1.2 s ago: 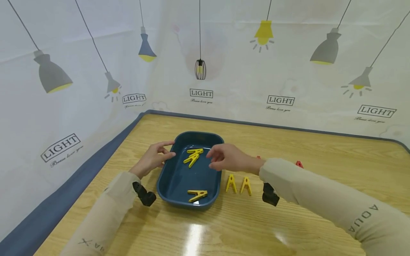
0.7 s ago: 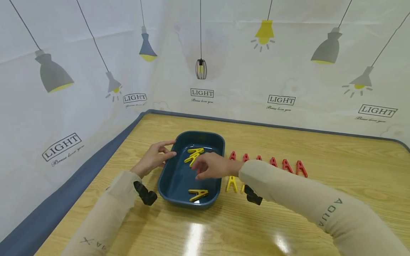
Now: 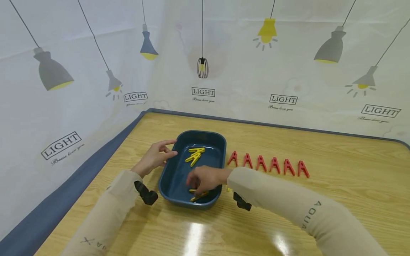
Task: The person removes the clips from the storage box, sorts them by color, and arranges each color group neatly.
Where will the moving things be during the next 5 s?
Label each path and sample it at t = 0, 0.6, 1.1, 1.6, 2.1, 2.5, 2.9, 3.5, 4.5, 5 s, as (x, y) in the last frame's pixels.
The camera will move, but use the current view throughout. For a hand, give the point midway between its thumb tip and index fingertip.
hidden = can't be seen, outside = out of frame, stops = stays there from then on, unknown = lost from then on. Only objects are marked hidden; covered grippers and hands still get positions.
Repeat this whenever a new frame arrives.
yellow clip: (197, 195) (195, 194) (192, 188) (201, 179) (239, 170) (264, 178) (267, 184) stops
right hand: (192, 188) (192, 192) (189, 185) (198, 175) (233, 168) (255, 175) (259, 181) (264, 181) stops

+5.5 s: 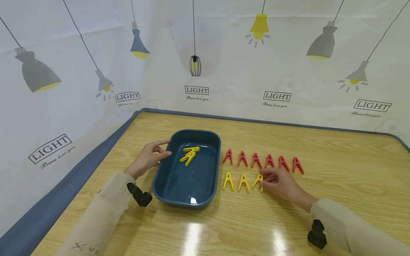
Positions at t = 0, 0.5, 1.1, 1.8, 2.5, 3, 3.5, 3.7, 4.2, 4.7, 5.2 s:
right hand: (258, 175) (257, 176) (258, 174) (231, 155) (200, 146) (182, 135) (182, 133) (178, 136) (185, 145) (187, 150) (187, 151)

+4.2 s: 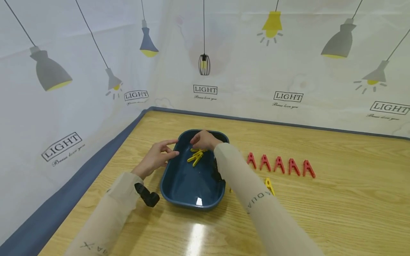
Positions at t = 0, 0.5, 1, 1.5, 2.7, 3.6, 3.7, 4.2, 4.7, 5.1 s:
yellow clip: (197, 151) (196, 152) (196, 152) (195, 152) (223, 141) (281, 178) (284, 181) (287, 187) stops
right hand: (193, 145) (195, 150) (194, 151) (195, 150) (220, 137) (277, 168) (279, 171) (281, 177) (281, 178) (280, 181)

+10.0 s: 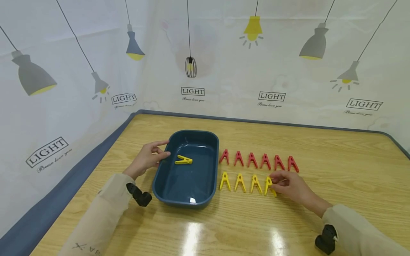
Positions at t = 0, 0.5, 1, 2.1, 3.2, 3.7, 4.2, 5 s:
yellow clip: (184, 160) (184, 160) (184, 160) (184, 160) (183, 160) (183, 161) (183, 154) (201, 140)
right hand: (267, 179) (270, 169) (239, 155) (177, 137) (182, 155) (183, 158) (184, 152) (201, 139)

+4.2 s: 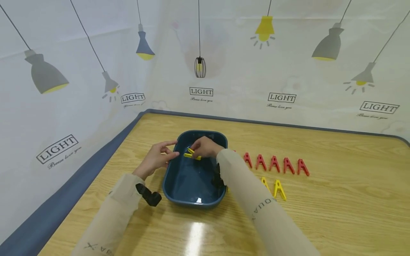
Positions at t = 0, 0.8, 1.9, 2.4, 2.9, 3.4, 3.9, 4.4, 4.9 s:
yellow clip: (192, 154) (210, 140) (296, 180) (298, 189) stops
right hand: (192, 153) (210, 139) (289, 177) (291, 185) (298, 180) stops

